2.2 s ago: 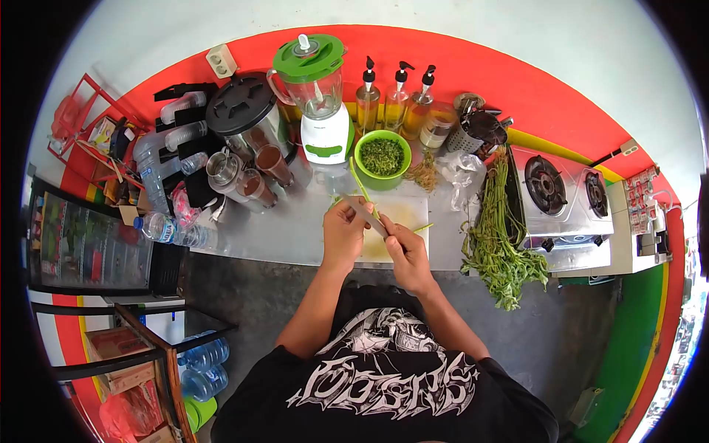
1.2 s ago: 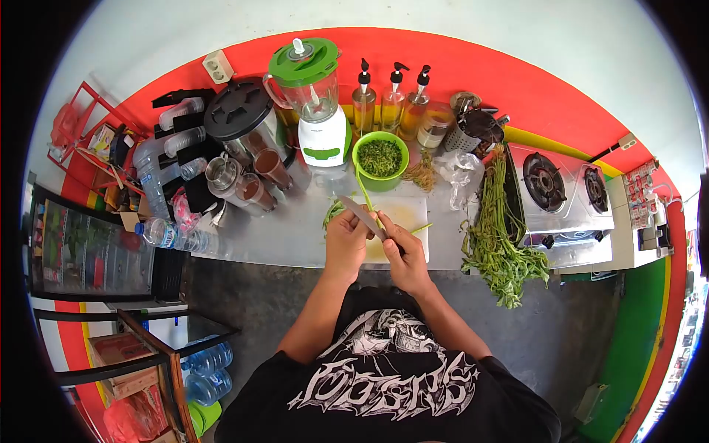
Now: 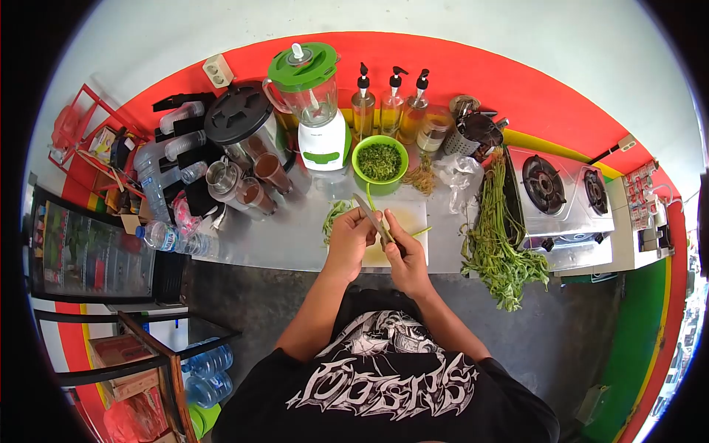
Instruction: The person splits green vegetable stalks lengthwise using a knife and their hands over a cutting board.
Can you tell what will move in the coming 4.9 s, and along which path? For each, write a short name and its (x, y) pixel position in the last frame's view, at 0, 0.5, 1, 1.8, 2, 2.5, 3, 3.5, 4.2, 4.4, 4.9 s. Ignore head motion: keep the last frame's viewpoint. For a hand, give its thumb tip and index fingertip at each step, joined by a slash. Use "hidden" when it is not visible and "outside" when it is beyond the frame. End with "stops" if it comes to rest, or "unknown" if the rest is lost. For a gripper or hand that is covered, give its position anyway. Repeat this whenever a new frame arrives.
kitchen knife: (373, 219) (377, 218) (377, 224) (379, 232) (369, 232) (349, 227) (354, 219) (364, 219) (442, 209) (466, 214) (482, 240)
green vegetable stalk: (377, 215) (381, 224) (386, 232) (387, 244) (378, 245) (361, 246) (376, 239) (378, 243) (352, 240) (362, 225) hidden
left hand: (378, 213)/(379, 223) (377, 218)/(377, 228) (376, 214)/(373, 228) (373, 217)/(374, 231) (366, 221)/(367, 233) (351, 224)/(360, 235) (352, 226)/(367, 230) (373, 248)/(374, 248) (353, 234)/(347, 227) (369, 236)/(362, 223) (412, 245)/(410, 240)
right hand: (385, 243)/(386, 215) (389, 242)/(387, 215) (389, 249)/(385, 222) (387, 255)/(384, 226) (377, 257)/(375, 230) (363, 255)/(361, 228) (370, 248)/(372, 220) (386, 251)/(388, 225) (445, 241)/(452, 224) (463, 247)/(472, 232) (483, 261)/(488, 250)

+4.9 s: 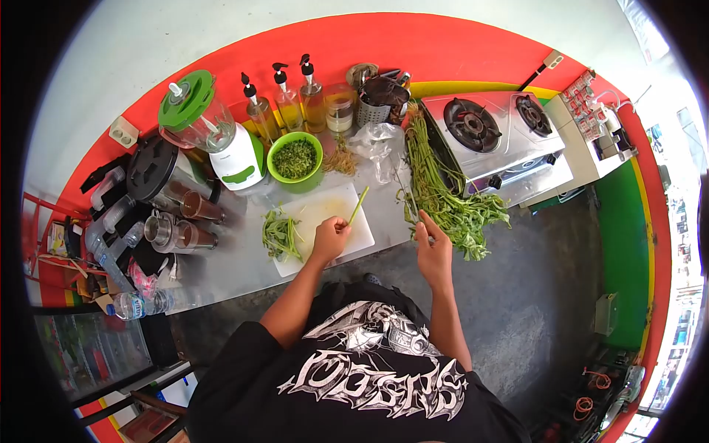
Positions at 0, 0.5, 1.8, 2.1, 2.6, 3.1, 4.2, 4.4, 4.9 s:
kitchen knife: (412, 203) (309, 223) (304, 252) (338, 245) (343, 242) (282, 293) (257, 313) (263, 294) (292, 227)
green vegetable stalk: (358, 207) (285, 193) (289, 202) (339, 198) (321, 239) (254, 310) (235, 315) (237, 291) (272, 216)
left hand: (349, 229)/(345, 226) (301, 217)/(309, 212) (302, 224)/(308, 221) (342, 223)/(347, 220) (329, 246)/(338, 250) (272, 304)/(281, 319) (262, 314)/(276, 313) (257, 293)/(275, 291) (285, 223)/(293, 227)
right hand: (420, 224)/(423, 210) (336, 243)/(331, 218) (339, 258)/(322, 235) (368, 258)/(357, 231) (360, 282)/(350, 256) (296, 335)/(293, 307) (273, 346)/(269, 319) (279, 325)/(277, 294) (310, 265)/(302, 231)

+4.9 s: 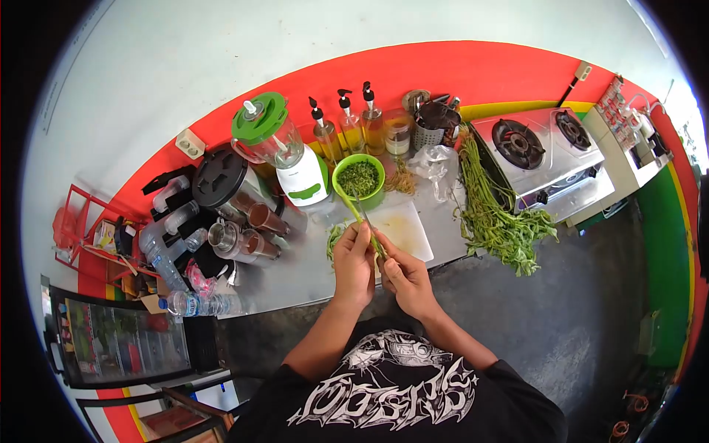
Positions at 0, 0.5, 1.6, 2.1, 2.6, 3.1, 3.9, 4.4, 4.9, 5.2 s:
kitchen knife: (370, 228) (365, 189) (352, 218) (357, 226) (356, 222) (380, 231) (394, 226) (389, 230) (380, 222) (358, 241)
green vegetable stalk: (357, 215) (364, 188) (355, 204) (378, 212) (372, 227) (378, 252) (375, 242) (374, 243) (367, 232) (337, 225)
left hand: (363, 226)/(369, 230) (370, 198)/(376, 197) (353, 210)/(362, 210) (377, 243)/(379, 246) (368, 255)/(370, 258) (370, 269)/(372, 271) (367, 261)/(368, 260) (376, 259)/(377, 255) (368, 256)/(370, 252) (351, 251)/(355, 248)
right hand: (385, 261)/(377, 234) (389, 223)/(383, 200) (376, 238)/(369, 212) (390, 250)/(383, 224) (377, 247)/(376, 228) (390, 247)/(393, 235) (398, 245)/(406, 235) (382, 255)/(382, 254) (374, 249)/(373, 249) (368, 261)/(361, 248)

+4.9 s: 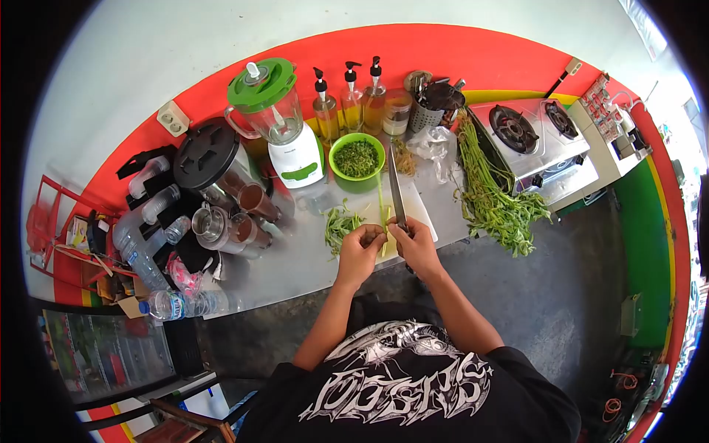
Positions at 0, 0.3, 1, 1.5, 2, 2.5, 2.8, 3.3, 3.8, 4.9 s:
kitchen knife: (397, 199) (377, 219) (356, 235) (355, 231) (353, 237) (350, 242) (348, 246) (352, 248) (361, 252) (350, 263)
green vegetable stalk: (382, 210) (351, 203) (344, 211) (340, 213) (337, 217) (340, 226) (338, 227) (339, 232) (342, 233) (355, 242)
left hand: (384, 236)/(385, 232) (368, 230)/(371, 228) (355, 236)/(358, 230) (355, 235)/(359, 229) (355, 240)/(357, 238) (355, 247)/(359, 243) (351, 245)/(357, 244) (354, 248)/(359, 247) (358, 254)/(365, 257) (358, 270)/(358, 254)
right hand: (392, 228)/(389, 228) (390, 240)/(378, 227) (372, 255)/(365, 231) (371, 254)/(364, 230) (369, 261)/(364, 238) (366, 264)/(362, 237) (367, 267)/(362, 242) (370, 271)/(365, 247) (380, 276)/(375, 250) (365, 283)/(368, 248)

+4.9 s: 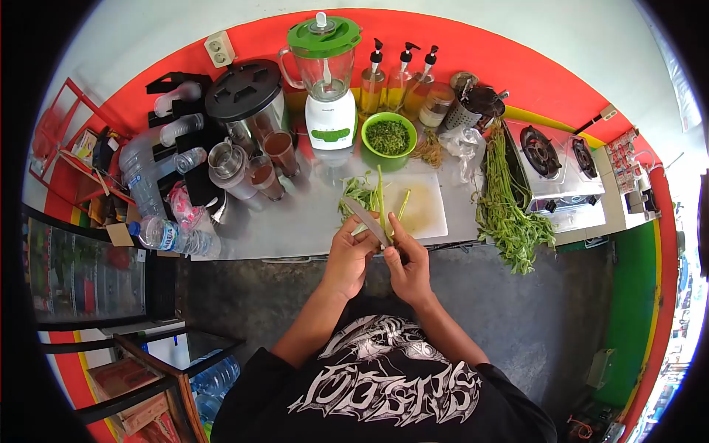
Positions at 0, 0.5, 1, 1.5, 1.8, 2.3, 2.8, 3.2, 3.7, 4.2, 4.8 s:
kitchen knife: (372, 225) (359, 218) (359, 209) (391, 198) (390, 173) (396, 141) (400, 160) (401, 170) (416, 183) stops
green vegetable stalk: (382, 205) (382, 202) (386, 193) (407, 180) (405, 161) (401, 138) (396, 148) (402, 160) (415, 173) (414, 179) (414, 186)
left hand: (378, 234)/(380, 219) (370, 228)/(376, 212) (373, 227)/(378, 216) (398, 210)/(401, 195) (401, 193)/(400, 178) (413, 170)/(407, 157) (400, 160)/(405, 163) (405, 173)/(409, 177) (414, 174)/(416, 185) (414, 178)/(416, 189) (413, 184)/(412, 196)
right hand: (383, 248)/(394, 215) (374, 241)/(386, 206) (376, 234)/(386, 198) (403, 221)/(413, 186) (406, 196)/(409, 171) (410, 164)/(406, 142) (412, 178)/(400, 156) (415, 188)/(407, 159) (427, 200)/(415, 175) (426, 204)/(415, 180) (426, 205)/(412, 182)

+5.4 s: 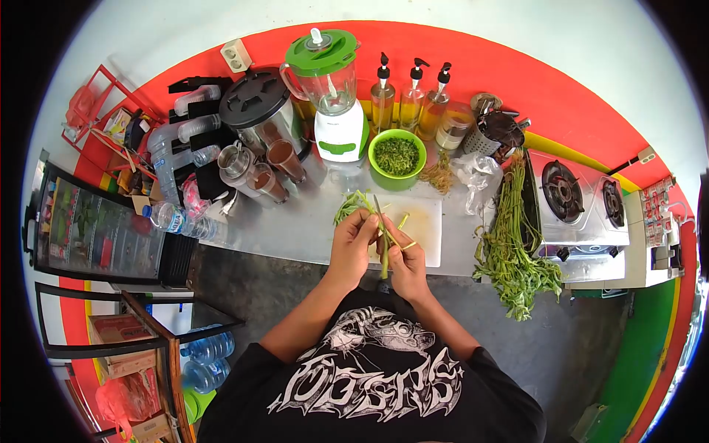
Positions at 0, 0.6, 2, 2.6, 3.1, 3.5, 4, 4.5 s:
kitchen knife: (380, 221) (379, 217) (378, 230) (364, 226) (381, 220) stops
green vegetable stalk: (383, 230) (363, 215) (374, 218) (367, 220) (381, 217) (390, 231) (391, 236) (392, 237)
left hand: (375, 218)/(379, 228) (375, 219)/(379, 229) (374, 225)/(376, 236) (368, 230)/(377, 226) (380, 223)/(387, 227) (385, 228)/(387, 241) (383, 227)/(391, 229) (385, 234)/(393, 235)
right hand: (389, 246)/(383, 218) (390, 247)/(381, 220) (384, 254)/(382, 226) (376, 253)/(378, 228) (389, 247)/(388, 220) stops

